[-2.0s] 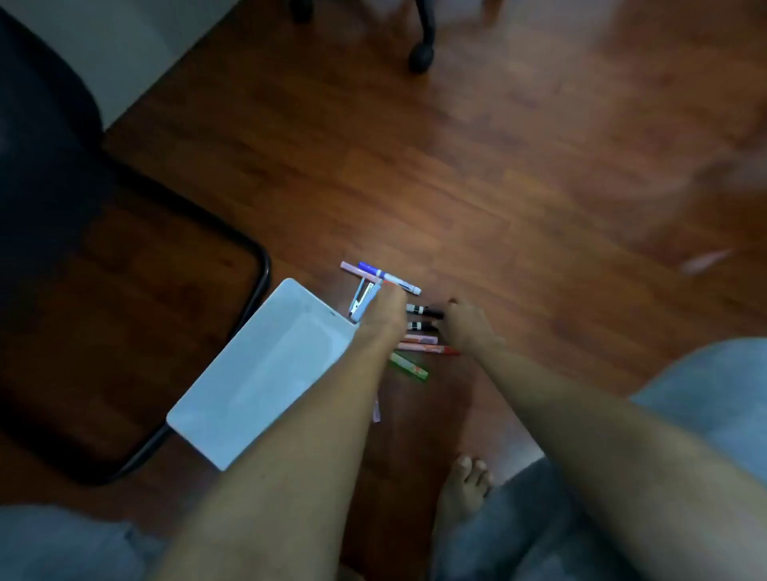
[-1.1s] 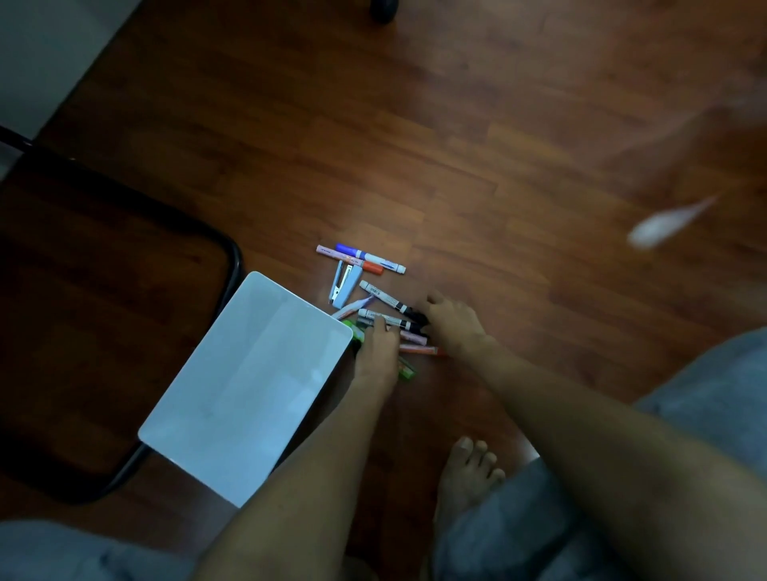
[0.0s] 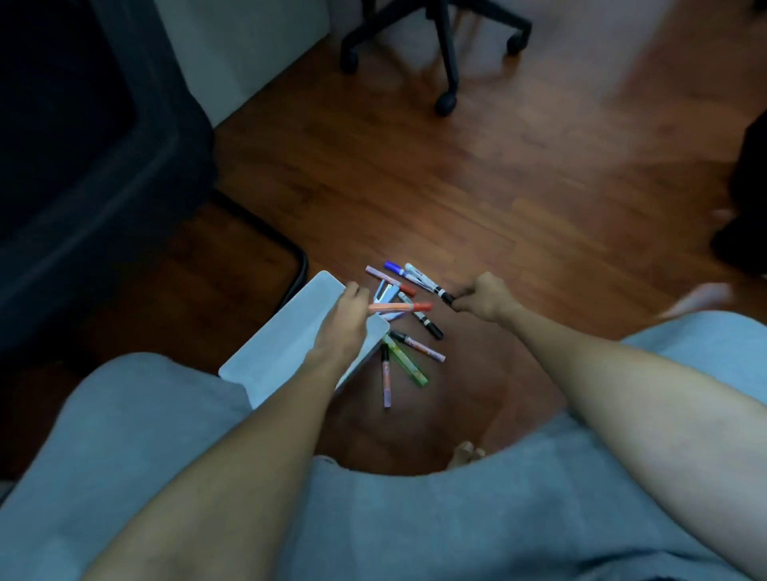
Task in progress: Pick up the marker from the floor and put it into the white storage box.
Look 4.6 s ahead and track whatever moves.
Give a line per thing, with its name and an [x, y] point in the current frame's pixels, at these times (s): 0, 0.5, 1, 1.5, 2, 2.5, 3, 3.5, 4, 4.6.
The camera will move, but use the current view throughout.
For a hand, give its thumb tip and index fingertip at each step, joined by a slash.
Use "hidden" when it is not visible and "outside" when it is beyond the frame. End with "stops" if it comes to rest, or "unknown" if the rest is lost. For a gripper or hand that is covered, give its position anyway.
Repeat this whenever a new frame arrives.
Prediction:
orange marker with red cap: [399, 308] [301, 330] [296, 382] stops
white marker with black cap: [430, 284] [338, 286] [335, 358] stops
pink marker with black cap: [386, 376] [386, 376] [386, 376] [386, 376] [386, 376] [388, 370] [412, 323] [318, 304] [324, 366] [324, 366]
pink marker with black cap: [417, 346] [417, 346] [417, 346] [417, 346] [417, 346] [421, 348] [440, 295] [357, 280] [345, 330] [345, 330]
left hand: [358, 311]/[367, 307] [267, 337]/[268, 335] [283, 344]/[279, 334] [402, 347]/[398, 354] [386, 388]/[374, 393] [392, 390]/[385, 397] [413, 348]/[405, 352] [328, 335]/[320, 340] [324, 272]/[311, 286] [418, 336]/[411, 349]
right hand: [455, 308]/[453, 303] [374, 303]/[370, 300] [361, 312]/[360, 308] [417, 323]/[418, 321] [429, 361]/[434, 352] [439, 363]/[439, 360] [444, 325]/[455, 333] [373, 328]/[380, 333] [376, 295]/[395, 307] [425, 328]/[434, 332]

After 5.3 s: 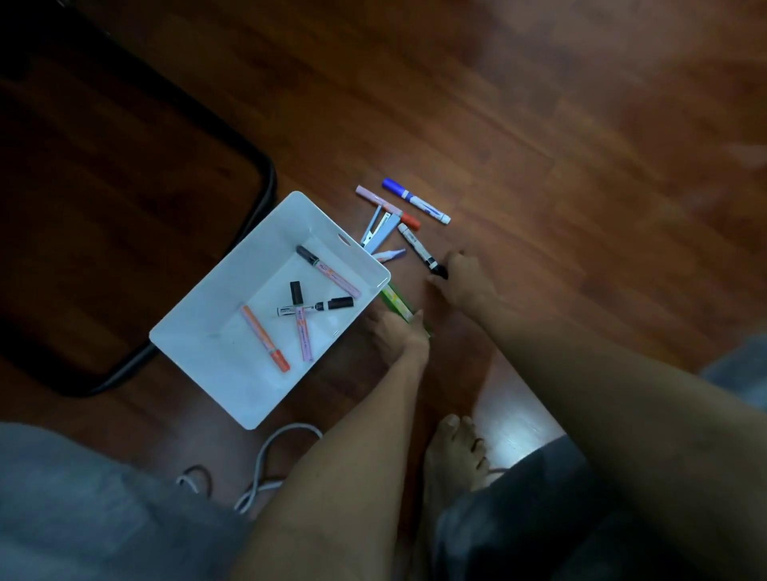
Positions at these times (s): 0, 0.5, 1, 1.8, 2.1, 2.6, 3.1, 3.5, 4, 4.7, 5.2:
green stationery case: [401, 307] [400, 307] [408, 312] [419, 300] [442, 279] [327, 240] [270, 350] stops
white marker with black cap: [422, 250] [436, 285] [452, 305] [456, 303] [464, 269] [373, 194] [280, 352] stops
light blue stapler: [380, 228] [380, 228] [380, 228] [380, 228] [380, 228] [380, 228] [380, 228] [380, 228] [380, 228] [395, 218] [385, 162]
white and blue correction pen: [388, 255] [388, 255] [388, 255] [388, 255] [388, 255] [388, 255] [388, 255] [388, 255] [388, 255] [392, 268] [418, 247]
left hand: [423, 312]/[377, 313] [407, 344]/[380, 339] [407, 353]/[388, 346] [420, 329]/[403, 326] [447, 307]/[434, 308] [349, 268]/[328, 270] [299, 292]/[278, 304] [345, 227]/[333, 235] [392, 204]/[378, 201] [395, 223]/[384, 209] [386, 175]/[366, 151]
right hand: [431, 278]/[447, 269] [446, 312]/[457, 306] [457, 331]/[466, 326] [449, 331]/[457, 332] [449, 302]/[462, 312] [388, 251]/[396, 249] [336, 273]/[343, 280] [409, 231]/[400, 244] [415, 244]/[407, 239] [416, 275]/[418, 269] [425, 250]/[443, 250]

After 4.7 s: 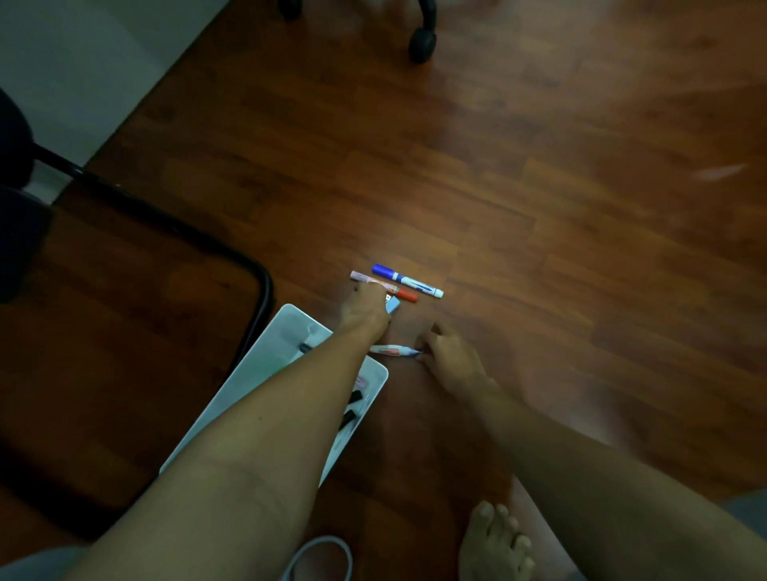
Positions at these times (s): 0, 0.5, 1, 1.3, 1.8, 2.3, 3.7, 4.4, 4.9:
light blue stapler: [389, 303] [368, 262] [283, 337] [290, 401] [312, 406] stops
white and blue correction pen: [395, 351] [416, 329] [349, 309] [343, 374] [354, 370] [354, 370] hidden hidden hidden
orange marker with red cap: [385, 286] [385, 286] [385, 286] [385, 286] [385, 286] [383, 288] [327, 291] [315, 408] [283, 398]
white marker with blue cap: [407, 281] [407, 281] [407, 281] [407, 281] [407, 281] [407, 281] [381, 270] [269, 439] [316, 440]
left hand: [390, 309]/[377, 297] [370, 274]/[349, 255] [299, 348]/[276, 350] [303, 409]/[271, 408] [317, 310]/[301, 324] [358, 280]/[348, 281] [284, 265]/[285, 270] [251, 452]/[237, 468] [175, 478]/[187, 471]
right hand: [419, 356]/[420, 349] [421, 334]/[440, 331] [383, 326]/[383, 327] [348, 387]/[352, 383] [408, 317]/[407, 318] [450, 295]/[448, 289] [409, 307]/[423, 308] [320, 432]/[329, 417] [330, 372]/[332, 386]

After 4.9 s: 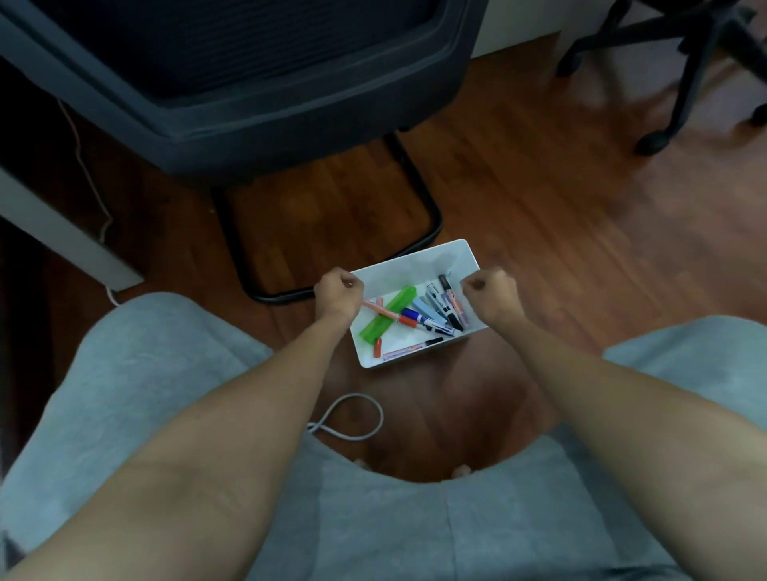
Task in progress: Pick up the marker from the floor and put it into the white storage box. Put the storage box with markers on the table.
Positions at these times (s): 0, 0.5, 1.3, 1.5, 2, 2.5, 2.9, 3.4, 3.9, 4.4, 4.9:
white storage box: [410, 302] [410, 302] [429, 282] [452, 267] [465, 219] outside hidden hidden hidden hidden hidden
left hand: [352, 281]/[355, 285] [356, 298]/[338, 287] [353, 284]/[361, 281] [362, 265]/[372, 262] [288, 209]/[329, 200] unknown
right hand: [473, 290]/[467, 299] [478, 286]/[492, 276] [524, 277]/[513, 272] [577, 257]/[552, 248] [670, 137]/[640, 168] unknown

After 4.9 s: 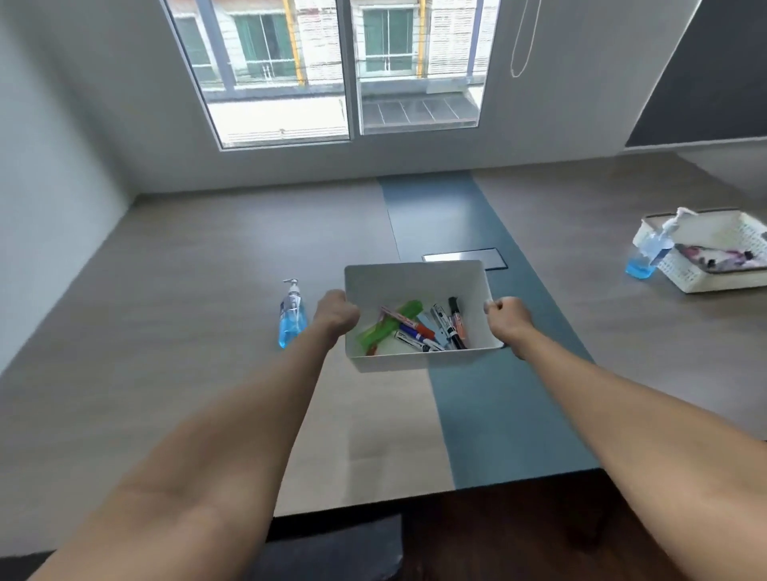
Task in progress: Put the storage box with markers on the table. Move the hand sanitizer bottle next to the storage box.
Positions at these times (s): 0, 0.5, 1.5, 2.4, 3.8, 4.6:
white storage box: [421, 314] [368, 276] [357, 295] stops
blue hand sanitizer pump bottle: [292, 319] [292, 319] [292, 319] [292, 319] [254, 302] [254, 314]
left hand: [348, 309]/[354, 313] [305, 278]/[315, 278] [305, 290]/[310, 289] [265, 279]/[263, 286] [254, 313]/[247, 298] [253, 329]/[241, 311]
right hand: [488, 304]/[490, 322] [427, 265]/[428, 279] [409, 281]/[407, 294] [288, 256]/[291, 263] [256, 302]/[268, 285] [254, 327]/[269, 305]

